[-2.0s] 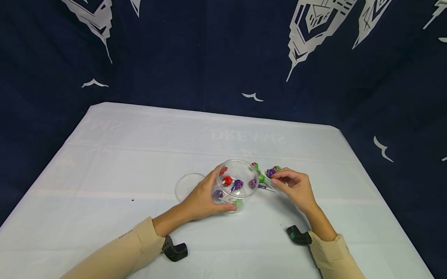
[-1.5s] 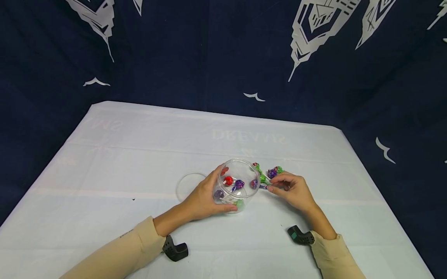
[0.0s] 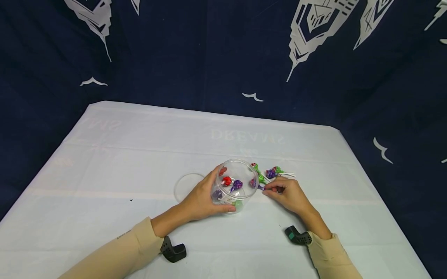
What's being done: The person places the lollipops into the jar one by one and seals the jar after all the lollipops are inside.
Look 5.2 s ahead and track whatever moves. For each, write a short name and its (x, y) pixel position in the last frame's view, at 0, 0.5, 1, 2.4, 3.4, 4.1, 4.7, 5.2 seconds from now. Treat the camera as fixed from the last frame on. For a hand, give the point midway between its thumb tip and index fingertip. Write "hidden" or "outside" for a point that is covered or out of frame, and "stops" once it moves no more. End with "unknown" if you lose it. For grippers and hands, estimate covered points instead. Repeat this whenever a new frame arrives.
purple lollipop: (255, 184) (254, 187) (254, 187) (266, 174) (271, 164) (266, 163) (255, 170) (249, 175)
right hand: (269, 192) (270, 192) (270, 191) (280, 182) (287, 170) (283, 169) (272, 173) (267, 174)

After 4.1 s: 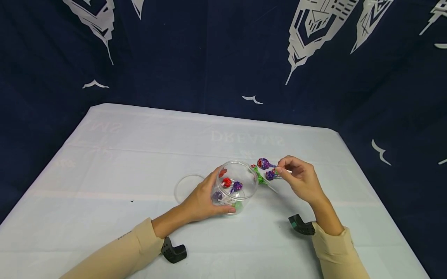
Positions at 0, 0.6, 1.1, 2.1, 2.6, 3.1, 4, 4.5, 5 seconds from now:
purple lollipop: (265, 164) (255, 171) (249, 176) (234, 194) stops
right hand: (282, 170) (271, 174) (266, 175) (269, 176) (279, 180) (278, 180) (276, 188) stops

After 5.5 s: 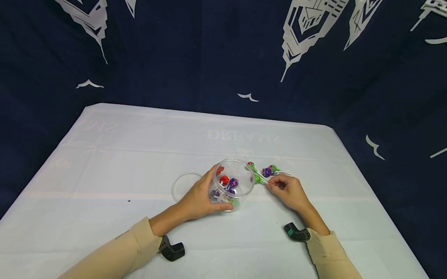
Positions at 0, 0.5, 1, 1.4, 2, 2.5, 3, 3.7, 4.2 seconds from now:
green lollipop: (258, 179) (259, 172) (261, 167) (263, 159) (260, 157) (252, 165) (248, 170) (232, 190) (232, 190)
right hand: (274, 186) (276, 181) (278, 174) (280, 166) (277, 163) (271, 169) (267, 171) (265, 170) (271, 171)

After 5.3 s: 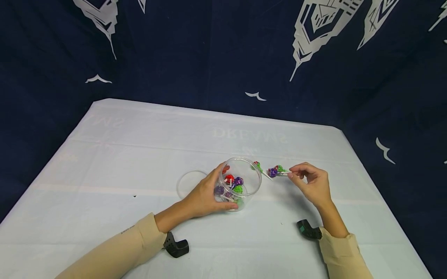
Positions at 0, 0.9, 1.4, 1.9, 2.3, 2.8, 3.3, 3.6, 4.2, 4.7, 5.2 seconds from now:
purple lollipop: (273, 172) (273, 172) (273, 172) (273, 172) (274, 172) (274, 173) (275, 172) (276, 171) (281, 166) (279, 164) (272, 163)
right hand: (295, 173) (294, 172) (292, 175) (291, 176) (291, 177) (292, 177) (293, 177) (295, 175) (299, 168) (298, 167) (292, 164)

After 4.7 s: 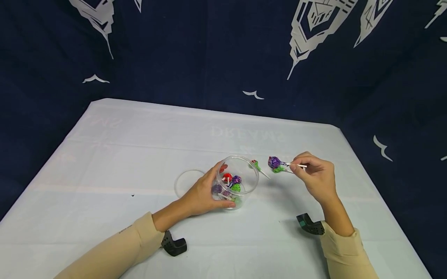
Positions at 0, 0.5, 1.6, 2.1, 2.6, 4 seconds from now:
purple lollipop: (276, 163) (269, 161) (234, 186) stops
right hand: (295, 165) (288, 162) (270, 168) (273, 166) (281, 162) (293, 167)

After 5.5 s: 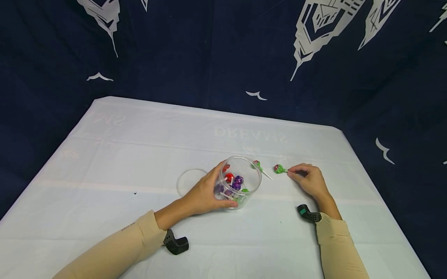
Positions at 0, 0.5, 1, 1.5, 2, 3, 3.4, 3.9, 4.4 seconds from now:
green lollipop: (280, 169) (280, 169) (280, 166) (279, 163) (276, 162) (273, 160) (266, 163) (257, 167) (245, 184)
right hand: (293, 173) (294, 172) (294, 171) (294, 168) (293, 165) (291, 164) (284, 166) (276, 167) (268, 168)

